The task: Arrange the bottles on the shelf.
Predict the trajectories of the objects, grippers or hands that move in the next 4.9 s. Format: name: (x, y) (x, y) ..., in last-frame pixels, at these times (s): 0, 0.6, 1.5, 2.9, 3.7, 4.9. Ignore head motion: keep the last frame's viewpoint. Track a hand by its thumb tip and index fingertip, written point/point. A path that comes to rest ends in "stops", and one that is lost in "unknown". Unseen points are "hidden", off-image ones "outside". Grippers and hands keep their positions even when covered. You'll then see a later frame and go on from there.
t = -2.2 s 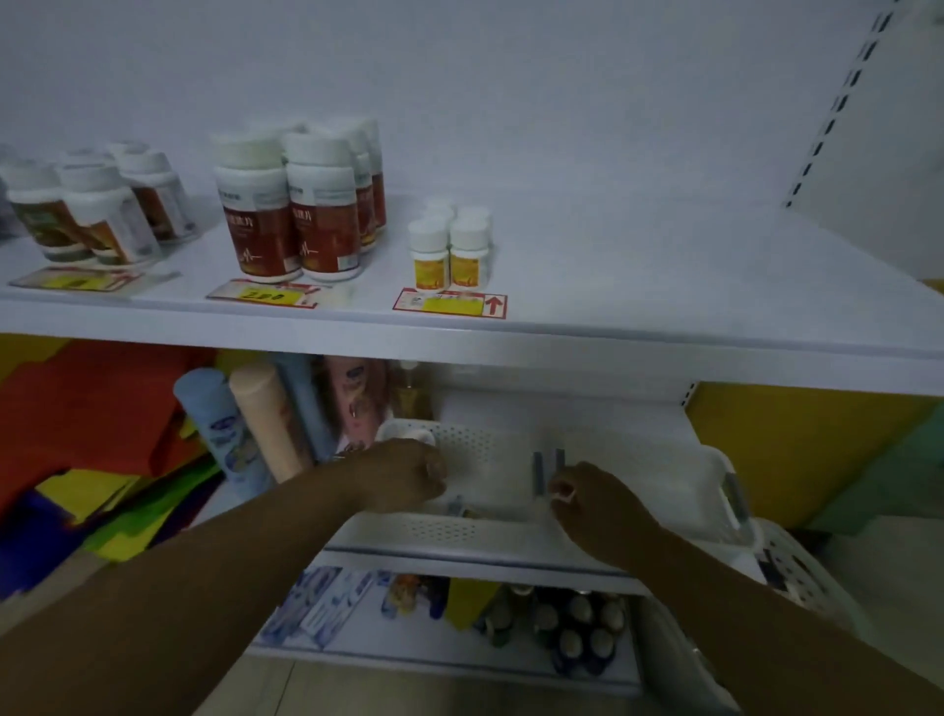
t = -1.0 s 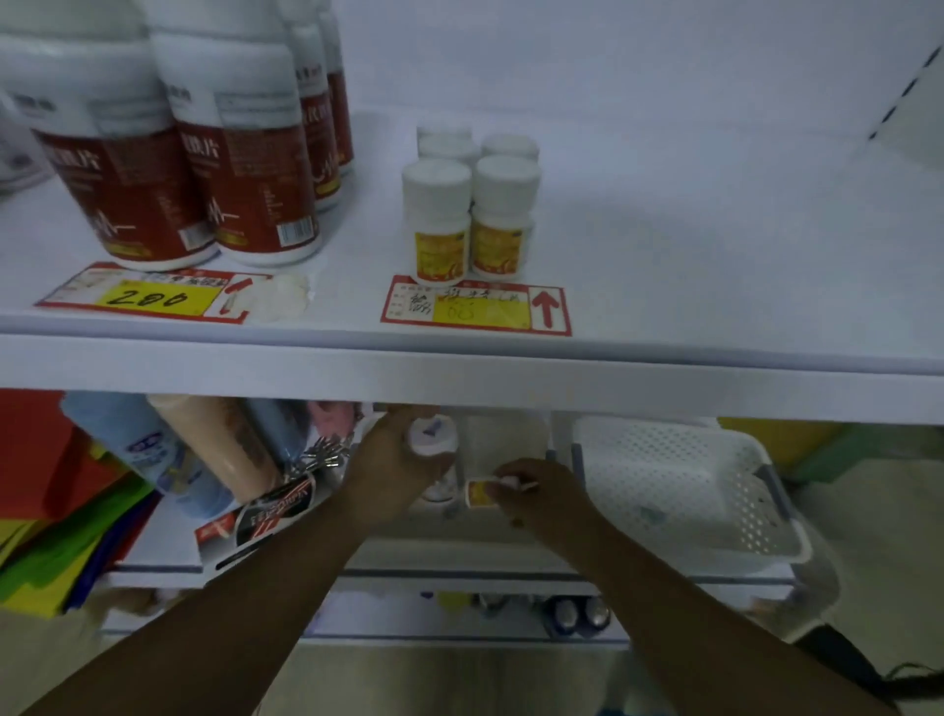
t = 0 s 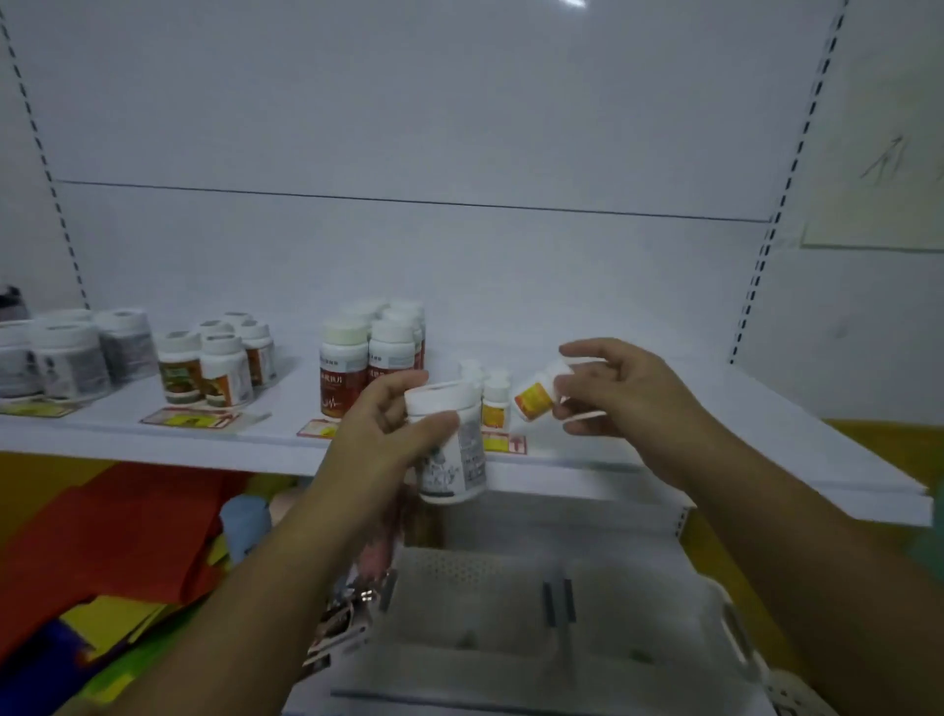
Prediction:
small white bottle with yellow label: (540, 393) (494, 354) hidden hidden hidden hidden
white jar with blue logo: (447, 441) (424, 347) (199, 447) (103, 302) (117, 321) (117, 321)
left hand: (449, 420)/(437, 377) (433, 338)/(428, 291) (228, 488)/(210, 418) (14, 301)/(28, 290) outside outside
right hand: (555, 381)/(553, 355) (494, 367)/(492, 358) (194, 379)/(189, 378) (82, 284)/(99, 276) outside outside

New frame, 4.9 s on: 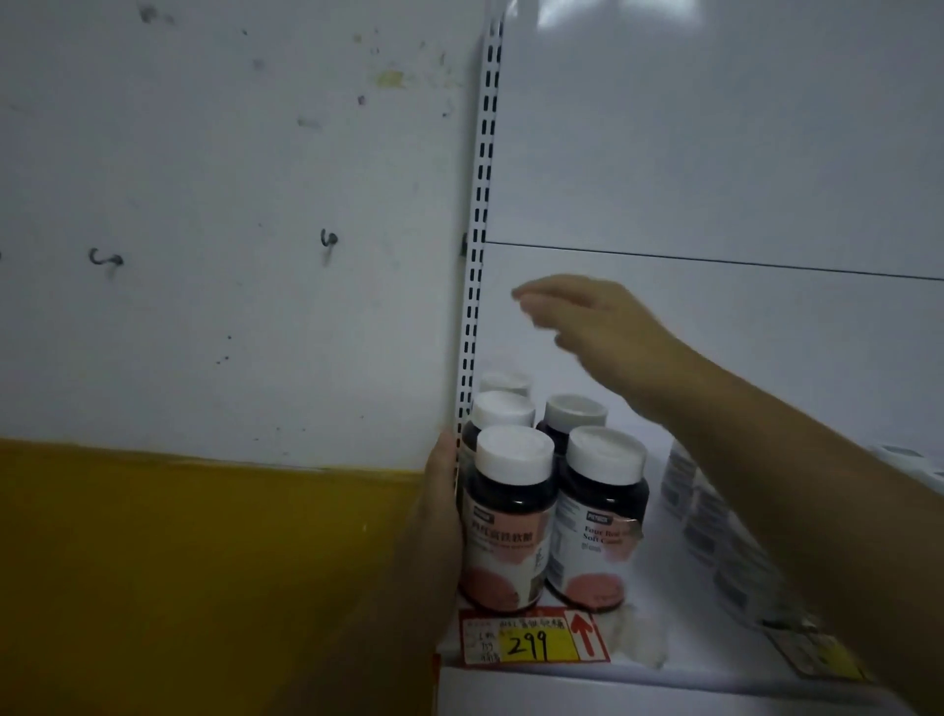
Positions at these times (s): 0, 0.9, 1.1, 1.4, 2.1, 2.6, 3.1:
white jar with blue logo: (680, 478) (680, 478) (680, 478) (680, 478) (680, 478) (692, 436) (703, 437)
right hand: (521, 299)/(500, 294) (737, 275)/(690, 273) (939, 377)/(870, 353) (900, 459)/(849, 425) (930, 440)/(860, 415) (706, 422)/(679, 425) outside/(943, 333)

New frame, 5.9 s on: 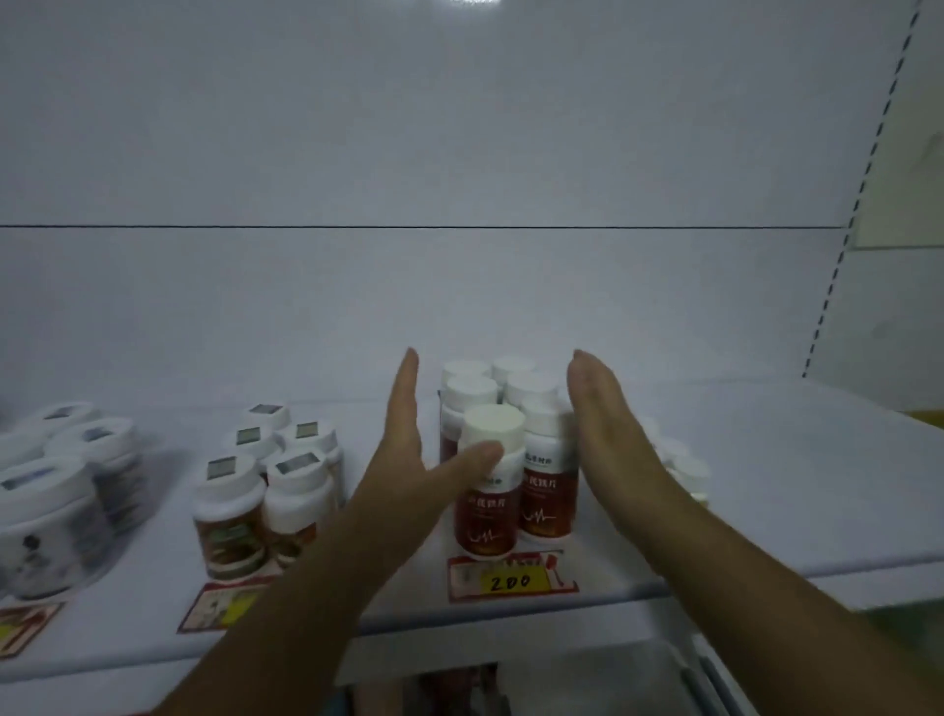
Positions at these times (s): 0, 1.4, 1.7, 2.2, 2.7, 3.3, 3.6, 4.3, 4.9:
left hand: (495, 449)/(422, 345) (416, 367)/(404, 383) (437, 373)/(482, 399) (436, 372)/(459, 392) (468, 335)/(381, 260) (734, 460)/(608, 392) (695, 490)/(614, 401) (655, 406)/(603, 412) (640, 413)/(611, 405)
right hand: (577, 361)/(561, 335) (547, 300)/(550, 309) (503, 360)/(500, 382) (505, 358)/(504, 385) (669, 308)/(660, 323) (696, 401)/(639, 417) (693, 406)/(638, 436) (698, 400)/(643, 421) (705, 406)/(661, 415)

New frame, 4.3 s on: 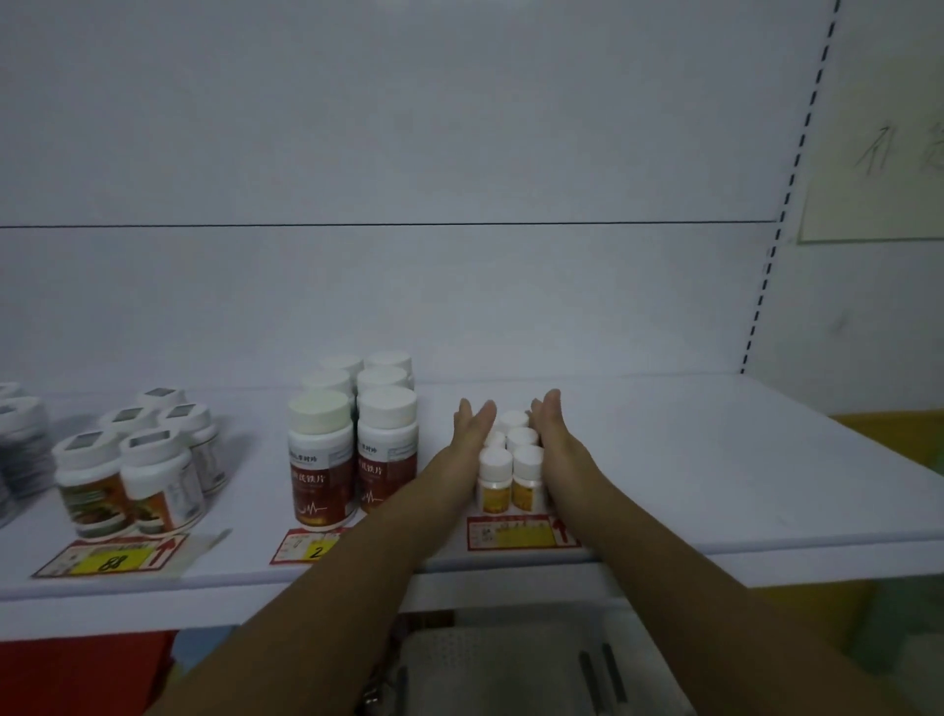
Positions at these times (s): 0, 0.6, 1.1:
left hand: (496, 396)/(477, 401) (481, 402)/(478, 395) (437, 288)/(457, 265)
right hand: (544, 391)/(500, 411) (539, 396)/(505, 404) (536, 299)/(516, 286)

